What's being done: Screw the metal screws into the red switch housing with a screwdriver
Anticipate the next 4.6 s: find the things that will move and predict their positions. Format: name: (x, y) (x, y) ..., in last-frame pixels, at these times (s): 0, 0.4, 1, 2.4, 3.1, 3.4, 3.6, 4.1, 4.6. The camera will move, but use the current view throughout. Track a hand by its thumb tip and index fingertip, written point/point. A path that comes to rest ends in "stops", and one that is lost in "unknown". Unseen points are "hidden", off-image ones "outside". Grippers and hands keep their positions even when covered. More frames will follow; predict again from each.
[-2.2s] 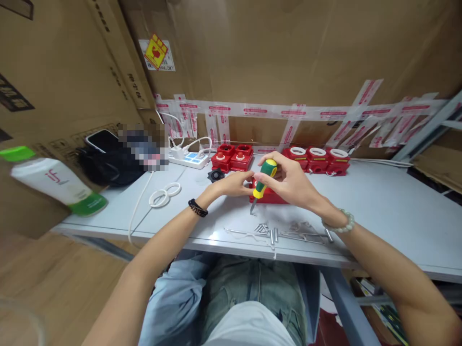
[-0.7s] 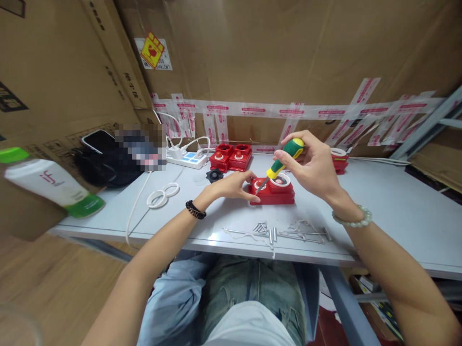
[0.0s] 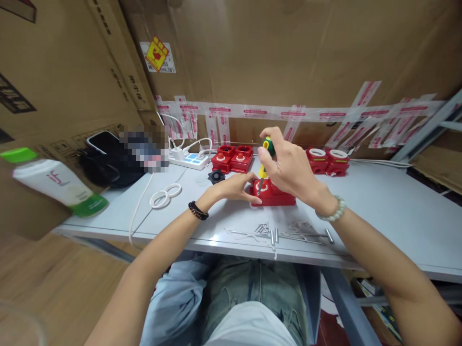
left hand: (261, 203)/(262, 184) (270, 173)/(258, 162) (265, 172)/(262, 168) (270, 173)/(264, 168) (272, 180)/(264, 173) (273, 178)/(263, 173) (272, 177)/(263, 173) (270, 181)/(267, 176) (264, 205)/(269, 184)
right hand: (261, 149)/(260, 139) (259, 148)/(264, 142) (259, 154)/(249, 138) (264, 161)/(266, 130) (260, 163)/(264, 140) (266, 163)/(262, 134) (262, 165)/(264, 139) (261, 166)/(264, 145) (266, 164)/(258, 142)

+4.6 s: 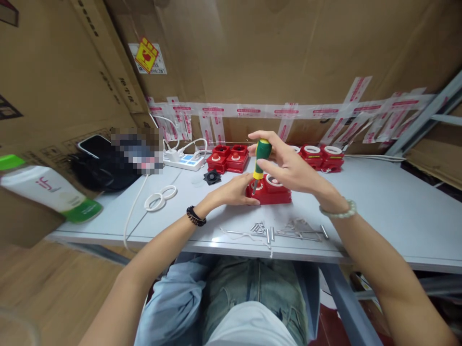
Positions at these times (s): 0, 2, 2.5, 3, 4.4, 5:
green and yellow screwdriver: (260, 161) (369, 187) (364, 195) (350, 194) (327, 183) (315, 200)
red switch housing with white ring: (269, 191) (261, 192) (261, 192) (261, 192) (251, 183) (251, 188)
thin chain with metal pin: (306, 232) (306, 232) (306, 232) (306, 232) (306, 232) (295, 197)
right hand: (257, 162)/(248, 141) (349, 169)/(368, 165) (340, 176)/(361, 173) (321, 192)/(322, 187) (322, 189)/(322, 191) (302, 207)/(301, 206)

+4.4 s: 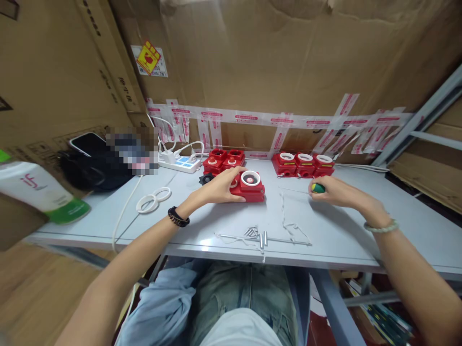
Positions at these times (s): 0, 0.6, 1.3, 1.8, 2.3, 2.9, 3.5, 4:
green and yellow screwdriver: (318, 189) (307, 206) (297, 202) (294, 183) (303, 190) (305, 173) (307, 173) (317, 181)
red switch housing with white ring: (246, 187) (246, 192) (245, 193) (247, 197) stops
thin chain with metal pin: (283, 207) (289, 202) (289, 214) (289, 199) (284, 199) (287, 205) stops
left hand: (245, 200)/(250, 173) (245, 207)/(249, 180) (245, 208)/(248, 179) (273, 191)/(269, 185) (262, 178)/(262, 177) (263, 180)/(261, 181) (264, 179)/(261, 183) (262, 175)/(258, 181)
right hand: (314, 196)/(314, 197) (295, 212)/(293, 211) (291, 211)/(291, 213) (268, 179)/(273, 183) (295, 159)/(290, 160) (325, 148)/(317, 160) (331, 152)/(324, 163) (335, 165)/(328, 175)

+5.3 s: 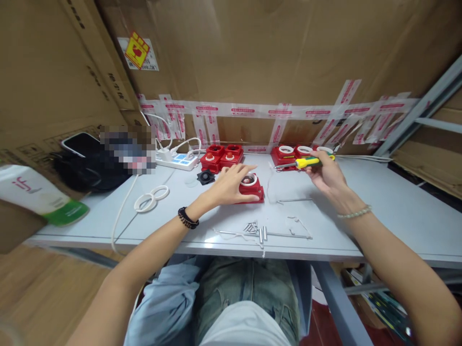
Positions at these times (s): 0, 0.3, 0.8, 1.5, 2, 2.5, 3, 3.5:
green and yellow screwdriver: (305, 163) (305, 165) (302, 168) (298, 169) (282, 180) (280, 180) stops
red switch housing with white ring: (245, 189) (240, 181) (244, 177) (243, 178) (236, 187) stops
left hand: (258, 197)/(257, 168) (251, 190)/(248, 165) (253, 185)/(249, 158) (253, 187)/(250, 160) (247, 193)/(245, 171) (248, 193)/(248, 169) (251, 193)/(254, 190) (250, 193)/(251, 191)
right hand: (309, 153)/(313, 153) (309, 156)/(315, 157) (304, 158)/(308, 160) (303, 157)/(307, 161) (291, 165)/(292, 171) (288, 170)/(295, 178) (285, 167)/(287, 171) (285, 170)/(291, 178)

